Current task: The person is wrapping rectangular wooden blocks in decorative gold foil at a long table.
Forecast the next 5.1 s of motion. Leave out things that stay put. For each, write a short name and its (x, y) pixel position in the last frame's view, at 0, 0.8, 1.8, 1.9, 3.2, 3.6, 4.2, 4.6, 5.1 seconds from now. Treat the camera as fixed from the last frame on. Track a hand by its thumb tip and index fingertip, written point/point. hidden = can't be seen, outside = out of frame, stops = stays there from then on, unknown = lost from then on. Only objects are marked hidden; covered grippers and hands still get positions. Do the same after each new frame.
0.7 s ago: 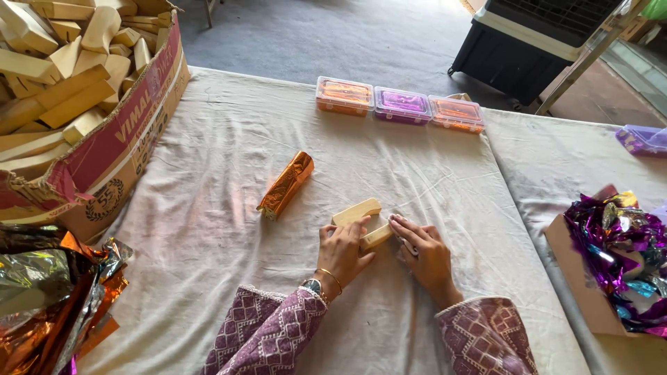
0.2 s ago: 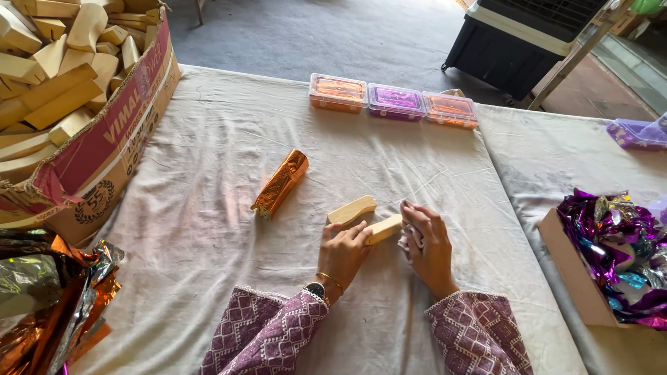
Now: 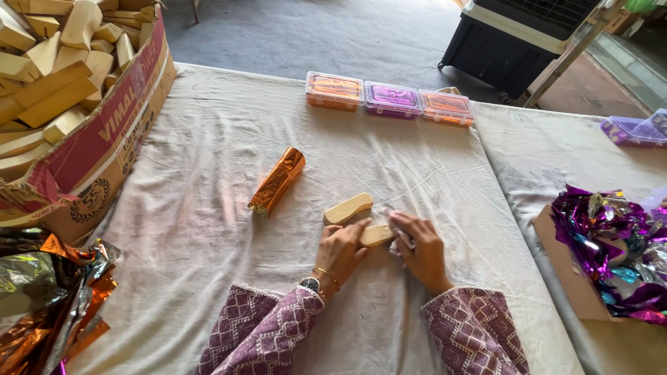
small white cloth: (401, 235) (401, 233) (399, 235) (405, 234) (406, 229) (377, 249) (392, 232) (383, 254) (383, 248)
left hand: (367, 249)/(369, 223) (366, 249)/(358, 209) (357, 241)/(355, 218) (360, 241)/(355, 218) (361, 236)/(360, 220) (362, 249)/(359, 211) (366, 248)/(360, 219) (368, 245)/(359, 226) (369, 244)/(358, 227)
right hand: (397, 232)/(396, 214) (392, 240)/(381, 221) (387, 240)/(378, 221) (396, 236)/(388, 217) (402, 234)/(395, 211) (371, 247)/(362, 233) (387, 236)/(378, 217) (379, 247)/(366, 232) (378, 246)/(368, 227)

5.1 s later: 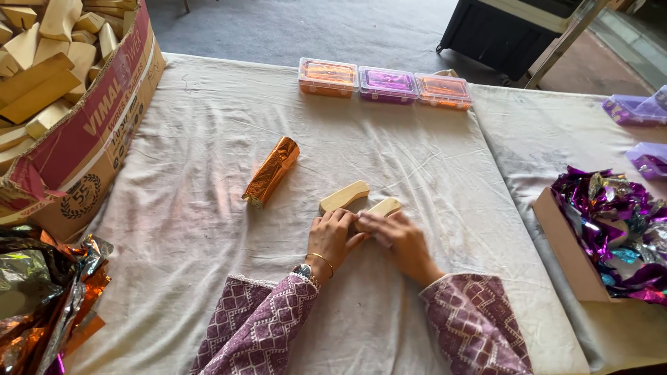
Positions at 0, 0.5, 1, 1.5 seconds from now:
left hand: (366, 234)/(354, 216) (365, 235)/(353, 217) (352, 230)/(351, 203) (353, 233)/(352, 197)

